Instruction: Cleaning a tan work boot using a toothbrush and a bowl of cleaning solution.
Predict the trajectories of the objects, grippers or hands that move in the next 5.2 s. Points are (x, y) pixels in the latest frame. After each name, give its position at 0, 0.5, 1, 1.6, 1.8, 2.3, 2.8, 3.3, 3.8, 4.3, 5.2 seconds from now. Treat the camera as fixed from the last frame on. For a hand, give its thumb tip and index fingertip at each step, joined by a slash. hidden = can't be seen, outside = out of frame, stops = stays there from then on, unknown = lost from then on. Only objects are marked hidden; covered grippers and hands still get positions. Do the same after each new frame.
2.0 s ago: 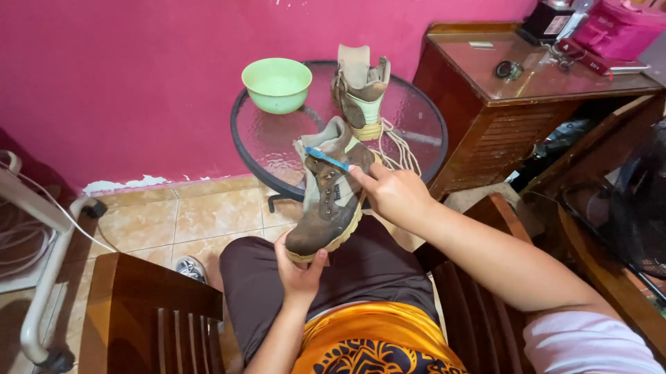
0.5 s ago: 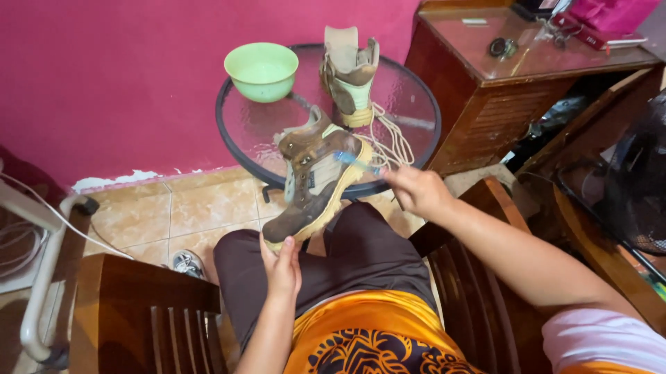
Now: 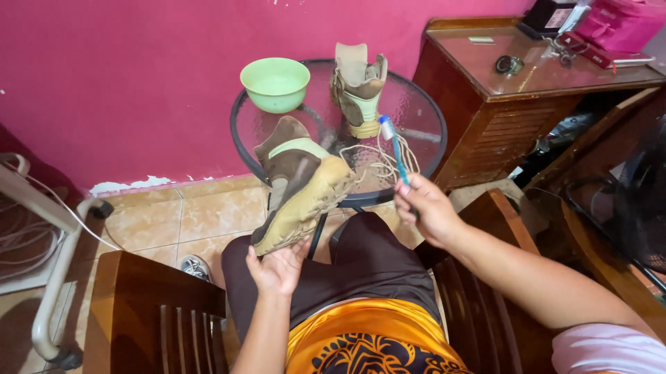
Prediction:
tan work boot: (299, 189) (348, 184) (365, 195) (344, 202) (316, 202) (270, 185) (275, 176) (285, 176) (287, 175) (282, 172) (301, 174)
blue toothbrush: (399, 158) (415, 217) (387, 214) (357, 211) (348, 210) (321, 176) (305, 87) (292, 72) (295, 84) (290, 67) (341, 185)
left hand: (245, 248)/(278, 224) (268, 219)/(287, 204) (307, 187)/(291, 176) (383, 263)/(317, 198) (350, 245)/(287, 197) (264, 222)/(259, 189) (258, 211)/(270, 189) (245, 201)/(244, 181) (261, 211)/(254, 186) (270, 198)/(256, 183) (276, 192)/(267, 187)
right hand: (403, 187)/(397, 187) (430, 178)/(393, 195) (394, 192)/(368, 191) (373, 210)/(358, 196) (343, 217)/(331, 202) (334, 187)/(323, 192) (323, 108)/(314, 99) (314, 70)/(309, 77) (304, 66)/(304, 73) (304, 73)/(303, 81) (367, 195)/(351, 184)

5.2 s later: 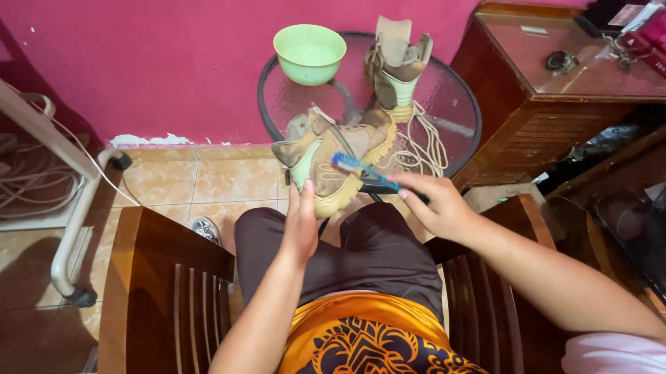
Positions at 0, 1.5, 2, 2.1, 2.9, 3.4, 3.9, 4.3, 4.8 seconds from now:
tan work boot: (333, 159) (333, 163) (335, 164) (331, 162) (326, 156) (328, 159) (339, 164) (351, 171) (354, 171)
blue toothbrush: (375, 176) (358, 176) (364, 174) (349, 199) (346, 194) (368, 171) (365, 175) (364, 177) (372, 169)
left hand: (307, 175)/(295, 167) (302, 182)/(299, 170) (306, 185)/(302, 169) (302, 183)/(299, 165) (327, 199)/(309, 181) (328, 204)/(315, 184) (342, 213)/(318, 179) (354, 223)/(330, 190) (352, 224)/(331, 192)
right hand: (400, 190)/(385, 176) (396, 196)/(377, 186) (407, 193)/(386, 183) (397, 218)/(371, 208) (389, 216)/(367, 205) (407, 195)/(390, 185) (408, 193)/(386, 183) (406, 202)/(385, 187) (414, 193)/(395, 181)

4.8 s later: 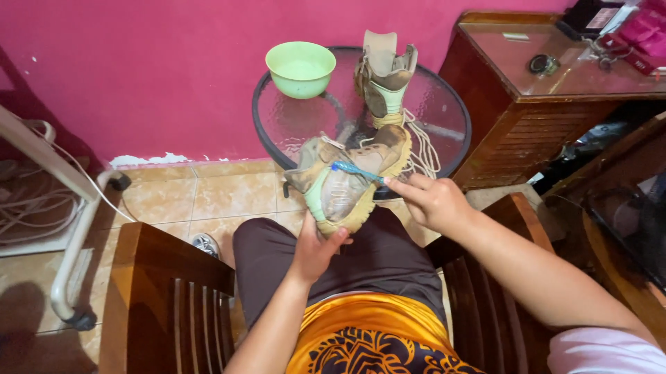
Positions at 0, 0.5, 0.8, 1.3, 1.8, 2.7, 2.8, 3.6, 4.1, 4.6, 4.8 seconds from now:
tan work boot: (347, 177) (346, 177) (346, 177) (342, 175) (332, 172) (326, 171) (327, 172) (333, 174) stops
blue toothbrush: (364, 173) (355, 193) (358, 184) (352, 211) (355, 202) (369, 182) (354, 216) (356, 194) (352, 196) (345, 201) (355, 170)
left hand: (347, 228)/(326, 198) (345, 228)/(327, 200) (346, 226)/(325, 197) (343, 224)/(322, 196) (338, 221)/(315, 193) (328, 217)/(307, 194) (332, 220)/(307, 195) (340, 222)/(308, 192) (342, 225)/(313, 194) (345, 225)/(314, 192) (341, 221)/(315, 192)
right hand: (406, 194)/(387, 184) (404, 207)/(379, 195) (406, 202)/(382, 189) (397, 226)/(373, 217) (401, 219)/(377, 209) (412, 202)/(393, 191) (401, 226)/(376, 218) (402, 210)/(379, 200) (404, 205)/(377, 197) (389, 213)/(367, 207) (399, 190)/(379, 182)

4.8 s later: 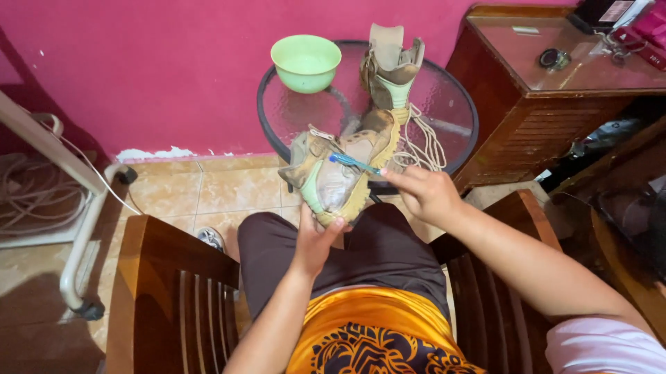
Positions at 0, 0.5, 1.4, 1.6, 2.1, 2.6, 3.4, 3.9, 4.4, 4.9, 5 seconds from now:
blue toothbrush: (360, 165) (350, 190) (364, 188) (360, 201) (372, 169) (351, 212) (369, 169) (381, 170) (377, 172) (373, 175) (370, 175)
left hand: (345, 216)/(319, 187) (346, 216)/(321, 187) (337, 215)/(316, 187) (334, 213)/(315, 188) (325, 211)/(312, 189) (329, 215)/(309, 188) (346, 220)/(324, 191) (341, 214)/(320, 181) (331, 214)/(318, 184) (339, 217)/(315, 183) (345, 221)/(313, 183)
right hand: (404, 186)/(384, 177) (399, 200)/(376, 194) (409, 206)/(386, 194) (409, 208)/(383, 202) (414, 191)/(395, 180) (397, 222)/(374, 214) (416, 187)/(394, 178) (414, 184)/(402, 169) (411, 177)/(400, 166) (408, 181)/(396, 168) (408, 183)/(394, 167)

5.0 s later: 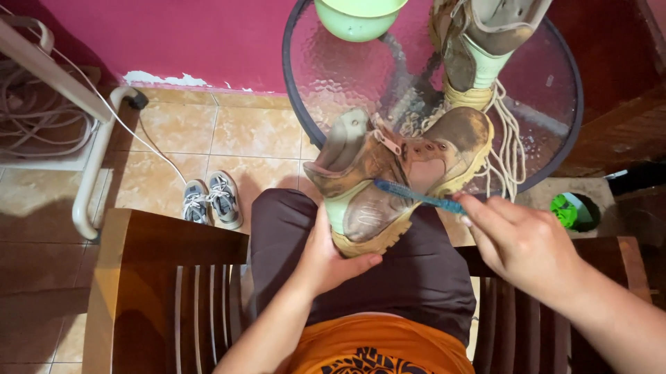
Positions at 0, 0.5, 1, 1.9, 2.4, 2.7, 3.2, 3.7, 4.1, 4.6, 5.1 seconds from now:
tan work boot: (391, 177) (376, 164) (384, 166) (383, 169) (383, 172) (382, 170) (379, 168) (381, 166) (382, 167) (372, 157) (368, 160)
blue toothbrush: (421, 196) (407, 194) (397, 189) (379, 211) (406, 155) (397, 163) (378, 217) (396, 202) (381, 235) (434, 170) (384, 216)
left hand: (379, 256)/(342, 189) (372, 237)/(334, 184) (377, 234)/(349, 202) (377, 236)/(340, 196) (378, 229)/(348, 193) (373, 231)/(343, 191) (369, 225)/(347, 190) (370, 225)/(347, 189) (379, 233)/(334, 172) (359, 217)/(343, 183) (362, 221)/(343, 189)
right hand: (472, 219)/(460, 196) (459, 216)/(456, 211) (442, 212)/(438, 200) (427, 227)/(415, 210) (446, 191)/(439, 173) (437, 194)/(429, 173) (429, 236)/(413, 216) (445, 226)/(433, 208) (433, 251)/(414, 231) (473, 195)/(464, 177) (433, 232)/(420, 216)

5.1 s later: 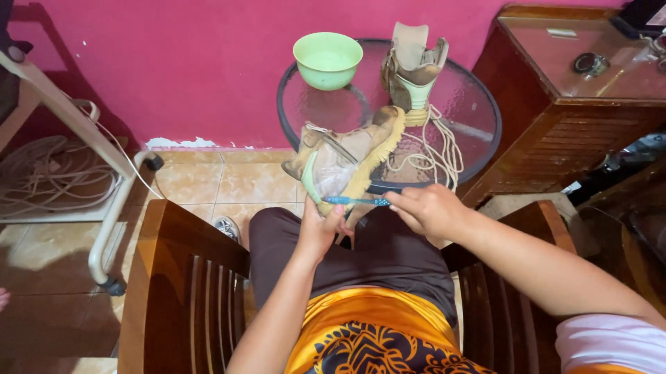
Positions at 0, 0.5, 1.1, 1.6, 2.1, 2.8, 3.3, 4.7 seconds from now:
tan work boot: (343, 161) (347, 164) (354, 165) (354, 163) (352, 165) (372, 169) (359, 165) (349, 167)
blue toothbrush: (359, 201) (378, 166) (369, 170) (371, 158) (351, 205) (365, 218) (386, 187) (375, 166)
left hand: (342, 205)/(328, 189) (346, 206)/(328, 190) (353, 209)/(333, 189) (355, 206)/(335, 188) (355, 210)/(333, 188) (371, 224)/(339, 190) (353, 210)/(329, 188) (346, 210)/(323, 190)
right hand: (397, 208)/(386, 197) (411, 185)/(402, 172) (406, 184)/(397, 172) (410, 179)/(400, 169) (391, 212)/(380, 199) (399, 216)/(387, 207) (421, 188)/(410, 181) (410, 178)/(402, 169)

